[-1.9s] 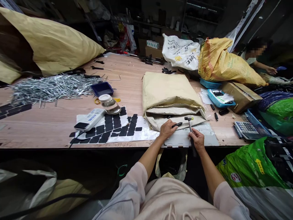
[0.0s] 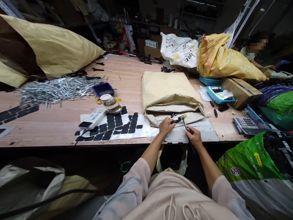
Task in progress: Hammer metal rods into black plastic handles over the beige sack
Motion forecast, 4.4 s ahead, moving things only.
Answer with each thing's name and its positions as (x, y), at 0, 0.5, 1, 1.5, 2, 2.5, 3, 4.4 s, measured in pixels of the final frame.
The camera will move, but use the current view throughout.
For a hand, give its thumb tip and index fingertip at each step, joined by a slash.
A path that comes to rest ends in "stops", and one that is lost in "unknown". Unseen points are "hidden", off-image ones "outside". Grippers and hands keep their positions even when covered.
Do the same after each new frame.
black plastic handle with metal rod: (174, 115) (174, 115) (174, 115) (174, 115) (172, 114) (181, 124) (184, 126) (183, 128)
left hand: (175, 123)/(175, 121) (175, 123)/(176, 121) (175, 124)/(176, 122) (174, 161)/(177, 154) (173, 115)/(171, 114) (177, 126)/(179, 125) (181, 128)/(183, 127) (182, 128)/(184, 128)
right hand: (186, 131)/(185, 126) (184, 131)/(183, 125) (187, 128)/(187, 124) (187, 129)/(186, 124) (187, 129)/(186, 125) (187, 126)/(188, 124) stops

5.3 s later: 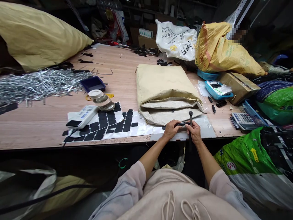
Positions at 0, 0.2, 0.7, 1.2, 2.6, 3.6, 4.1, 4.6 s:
small hammer with yellow tip and black grip: (191, 127) (192, 129) (187, 127) (184, 126) (189, 127) (184, 126) stops
black plastic handle with metal rod: (181, 124) (178, 119) (175, 119) (174, 119) hidden hidden hidden hidden
black plastic handle with metal rod: hidden hidden hidden hidden (173, 109) (172, 117) stops
left hand: (181, 126)/(181, 124) (176, 121)/(176, 119) (174, 121)/(174, 118) (174, 120)/(174, 118) (175, 110)/(172, 109) (172, 118)/(172, 117) stops
right hand: (186, 125)/(187, 123) (191, 123)/(189, 122) (185, 126)/(185, 118) (182, 125)/(182, 117) (189, 122)/(188, 116) (182, 123)/(182, 117) (182, 121)/(182, 115) (184, 120)/(184, 114)

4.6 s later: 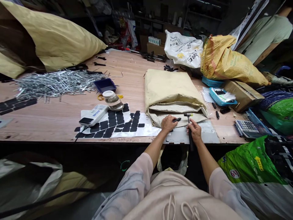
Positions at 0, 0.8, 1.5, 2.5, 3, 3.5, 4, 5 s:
left hand: (177, 121)/(177, 119) (179, 127)/(179, 128) (176, 109)/(174, 110) (174, 122)/(175, 119) (175, 122)/(175, 119) (177, 124)/(177, 122) (181, 137)/(181, 136) (171, 116)/(169, 114)
right hand: (189, 124)/(188, 118) (190, 124)/(189, 118) (190, 123)/(188, 119) (184, 125)/(184, 119) (183, 126)/(182, 119) (188, 123)/(188, 118) stops

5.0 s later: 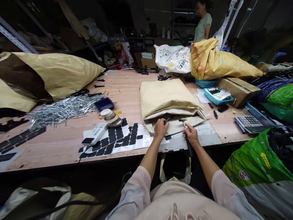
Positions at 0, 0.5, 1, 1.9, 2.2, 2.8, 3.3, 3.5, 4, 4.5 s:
black plastic handle with metal rod: (167, 120) (172, 126) (173, 126) (181, 158) hidden hidden hidden hidden hidden hidden
left hand: (168, 122)/(166, 121) (173, 128)/(173, 125) (173, 127)/(173, 125) (182, 159)/(183, 156) (183, 161)/(183, 157) (175, 119)/(173, 119) (174, 128)/(174, 125) stops

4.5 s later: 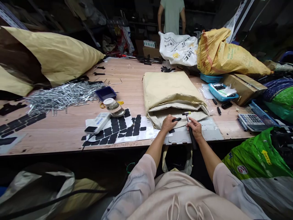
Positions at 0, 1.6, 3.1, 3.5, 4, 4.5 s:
black plastic handle with metal rod: hidden hidden (178, 121) (177, 121) (183, 133) hidden
left hand: (177, 121)/(178, 119) (182, 113)/(181, 112) (178, 123)/(178, 120) (178, 123)/(178, 120) (182, 137)/(182, 133) (183, 134)/(182, 131)
right hand: (188, 123)/(187, 117) (190, 121)/(188, 117) (187, 127)/(186, 120) (185, 128)/(184, 121) (192, 123)/(190, 118) (191, 124)/(190, 118)

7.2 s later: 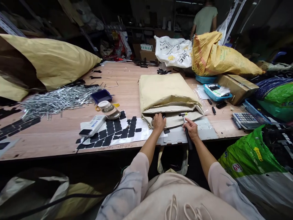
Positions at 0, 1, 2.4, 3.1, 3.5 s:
black plastic handle with metal rod: (163, 116) (173, 120) hidden hidden hidden
left hand: (166, 118)/(163, 115) (173, 122)/(173, 119) (172, 115)/(173, 115) (177, 110)/(177, 110) (173, 119)/(174, 117)

